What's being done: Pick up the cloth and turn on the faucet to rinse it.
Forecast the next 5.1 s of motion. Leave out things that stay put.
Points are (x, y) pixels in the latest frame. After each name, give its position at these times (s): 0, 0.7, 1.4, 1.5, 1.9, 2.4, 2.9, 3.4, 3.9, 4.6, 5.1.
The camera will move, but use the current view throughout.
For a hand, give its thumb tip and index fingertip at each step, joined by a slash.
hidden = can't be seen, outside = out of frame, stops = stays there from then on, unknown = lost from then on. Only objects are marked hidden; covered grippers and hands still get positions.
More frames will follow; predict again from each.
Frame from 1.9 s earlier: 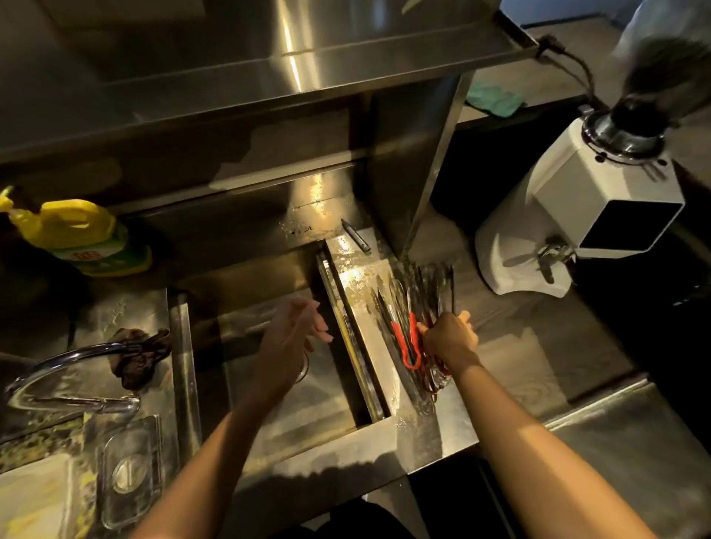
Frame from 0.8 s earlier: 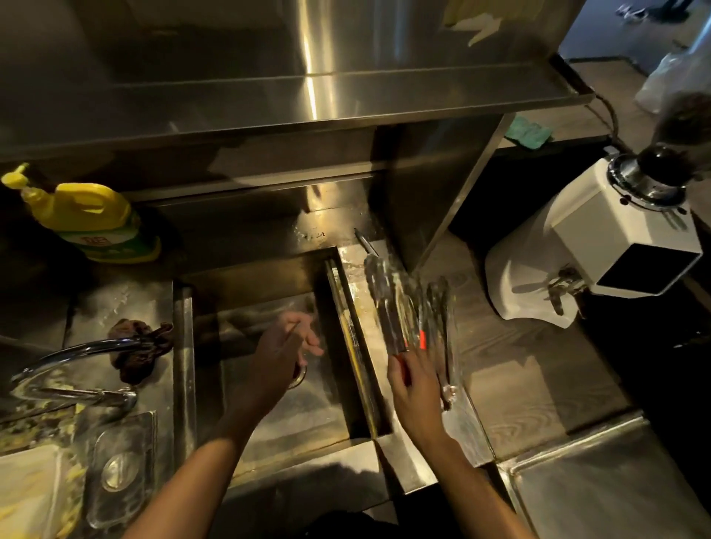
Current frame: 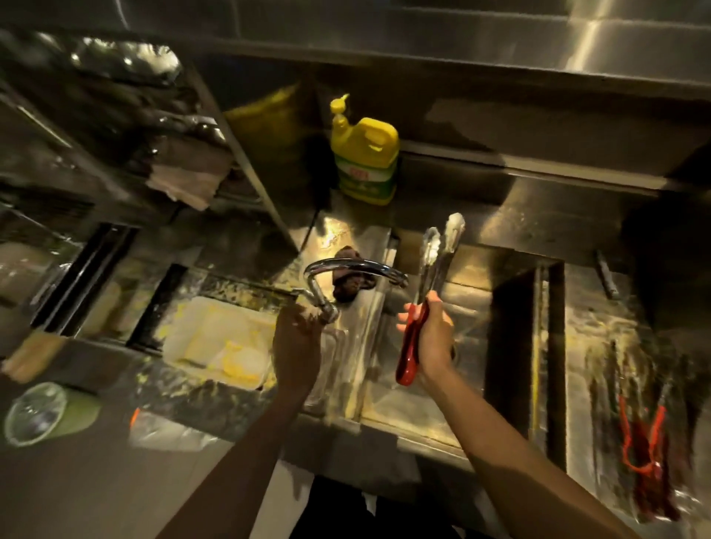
dark brown cloth: (349, 276) (349, 276) (363, 274) (367, 288) (374, 315) (395, 313) (400, 312) (400, 309) (376, 295) (387, 287) (389, 289)
steel tongs with dark red handles: (425, 300) (426, 293) (446, 338) (452, 344) (435, 352) (431, 357) (431, 346) (448, 349) (486, 335) (421, 335) (442, 322)
left hand: (316, 318)/(307, 313) (295, 282)/(301, 279) (355, 271)/(354, 270) (360, 279)/(357, 276) (360, 294)/(382, 293) (399, 292)/(385, 300) (405, 289)/(400, 291) (407, 314)/(404, 303) (383, 298)/(383, 288) (402, 278)/(401, 284) (392, 276)/(396, 274)
right hand: (431, 294)/(404, 307) (426, 289)/(408, 305) (445, 339)/(440, 361) (450, 342)/(445, 364) (432, 353)/(438, 369) (418, 353)/(429, 379) (426, 346)/(439, 378) (446, 352)/(465, 381) (485, 341)/(504, 371) (413, 334)/(422, 359) (443, 321)/(457, 351)

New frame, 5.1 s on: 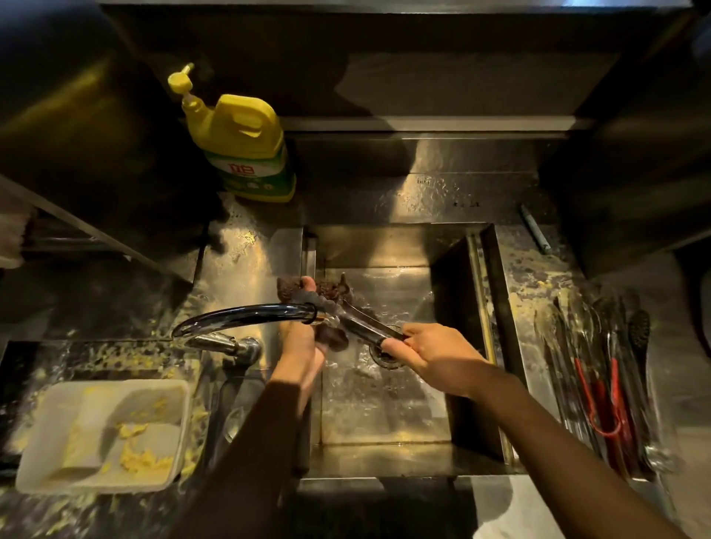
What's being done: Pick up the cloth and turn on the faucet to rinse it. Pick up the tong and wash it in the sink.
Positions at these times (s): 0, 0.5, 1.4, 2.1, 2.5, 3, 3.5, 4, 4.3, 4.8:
dark brown cloth: (315, 306) (323, 304) (338, 330) (317, 347) (358, 367) (387, 346) (475, 361) outside outside hidden
steel tongs with dark red handles: (383, 336) (389, 346) (390, 367) (439, 340) (429, 332) (500, 333) outside hidden hidden hidden
left hand: (314, 291)/(317, 290) (329, 301)/(329, 299) (344, 302)/(338, 302) (321, 327)/(313, 330) (373, 349)/(371, 352) (415, 348)/(402, 333) (498, 376)/(500, 375) outside outside unknown
right hand: (384, 339)/(409, 366) (391, 349)/(410, 370) (376, 362)/(398, 390) (427, 341)/(441, 359) (424, 346)/(424, 348) (468, 351)/(464, 342) (618, 415)/(599, 412) outside unknown

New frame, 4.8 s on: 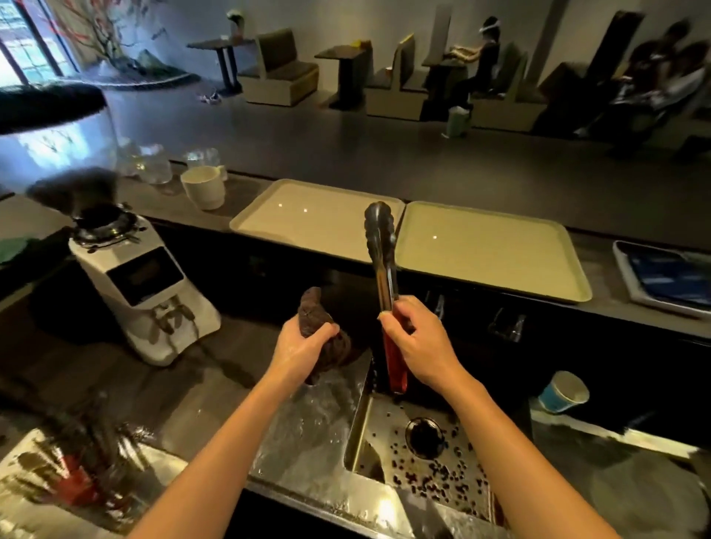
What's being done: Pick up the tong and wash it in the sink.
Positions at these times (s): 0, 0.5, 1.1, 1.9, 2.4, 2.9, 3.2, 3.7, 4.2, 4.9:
dark brown cloth: (323, 333) (424, 292) (435, 284) (312, 316) (93, 429) outside outside outside outside outside
steel tongs with dark red handles: (388, 297) (533, 248) (541, 246) (525, 245) hidden hidden hidden hidden hidden hidden
steel tongs with bright red handles: (64, 476) (64, 476) (64, 476) (64, 476) (64, 476) (64, 476) (64, 476) (55, 471) (21, 455) outside
left hand: (335, 322)/(330, 318) (435, 273)/(430, 273) (447, 268)/(442, 269) (320, 297)/(318, 296) (79, 420)/(103, 411) outside outside outside outside outside
right hand: (381, 312)/(382, 321) (519, 246)/(535, 252) (526, 239)/(548, 234) (350, 270)/(355, 268) (111, 368)/(123, 361) outside/(6, 481) (46, 473)/(68, 447) (59, 463)/(52, 440) (30, 459)/(20, 472) outside

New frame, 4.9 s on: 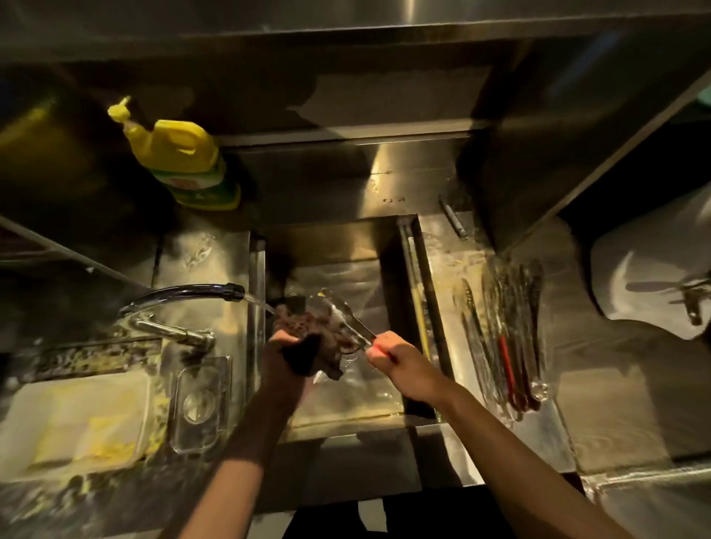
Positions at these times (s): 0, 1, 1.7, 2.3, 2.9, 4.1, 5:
dark brown cloth: (313, 339) (294, 314) (282, 311) (286, 312) (280, 319) (268, 300) (260, 304)
steel tongs with bright red handles: (367, 337) (320, 330) (335, 329) (313, 330) (320, 329) (322, 326) (338, 320)
left hand: (315, 326)/(326, 340) (304, 292)/(307, 306) (301, 307)/(296, 311) (264, 306)/(281, 300) (288, 310)/(288, 311) (294, 301)/(288, 300) (286, 316)/(280, 310)
right hand: (369, 351)/(375, 369) (317, 337)/(328, 346) (325, 337)/(354, 348) (308, 335)/(322, 364) (321, 329)/(344, 348) (322, 330)/(343, 352) (331, 328)/(358, 341)

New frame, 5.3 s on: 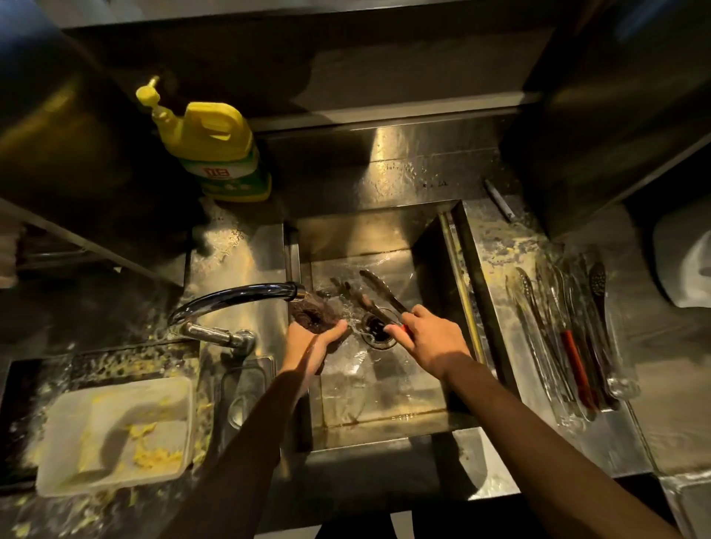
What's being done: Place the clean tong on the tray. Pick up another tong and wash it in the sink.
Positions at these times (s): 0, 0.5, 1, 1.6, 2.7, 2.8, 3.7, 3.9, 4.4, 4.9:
dark brown cloth: (315, 313) (353, 312) (473, 284) outside hidden hidden outside outside outside (599, 374)
steel tongs with bright red handles: (392, 313) (437, 288) (588, 278) outside hidden hidden hidden hidden hidden hidden
clear plastic tongs: (601, 329) (601, 329) (601, 329) hidden hidden hidden hidden hidden hidden (625, 343)
left hand: (346, 324)/(336, 316) (391, 336)/(374, 317) (507, 328)/(505, 307) outside unknown
right hand: (389, 326)/(403, 329) (433, 308)/(429, 320) (577, 311)/(555, 318) outside unknown

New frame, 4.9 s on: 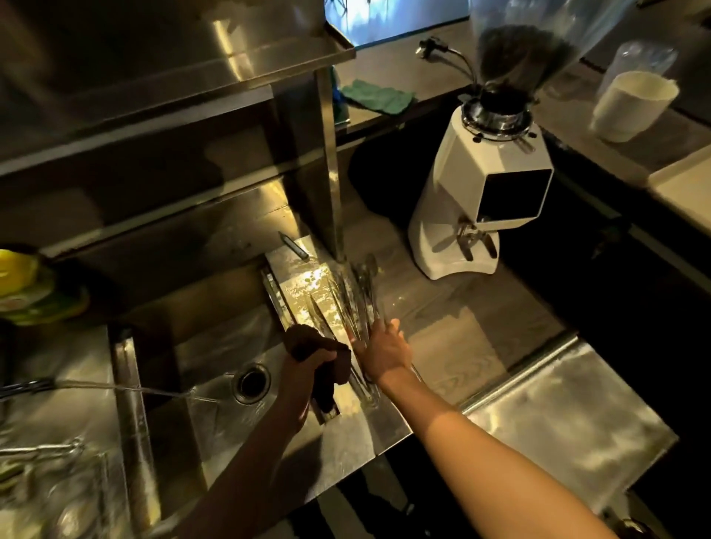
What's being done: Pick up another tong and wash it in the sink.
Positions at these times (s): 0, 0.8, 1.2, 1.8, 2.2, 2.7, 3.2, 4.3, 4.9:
dark brown cloth: (319, 356) (250, 356) (161, 381) (133, 394) (134, 392) (134, 395) (125, 396) (141, 381) (136, 383)
clear plastic tongs: (372, 322) (329, 327) (204, 356) (207, 375) (201, 389) (197, 390) (204, 382) (169, 385) (180, 389)
left hand: (336, 354)/(331, 351) (255, 350)/(260, 351) (152, 367)/(167, 353) (139, 375)/(151, 374) (138, 369)/(149, 374) (135, 370)/(143, 374) (138, 374)/(143, 382) (147, 368)/(159, 366) (141, 367)/(148, 360)
right hand: (352, 337)/(375, 323) (302, 341)/(304, 351) (214, 366)/(224, 397) (207, 378)/(244, 385) (200, 396)/(237, 402) (193, 399)/(227, 408) (204, 391)/(245, 396) (167, 391)/(198, 402) (182, 396)/(205, 395)

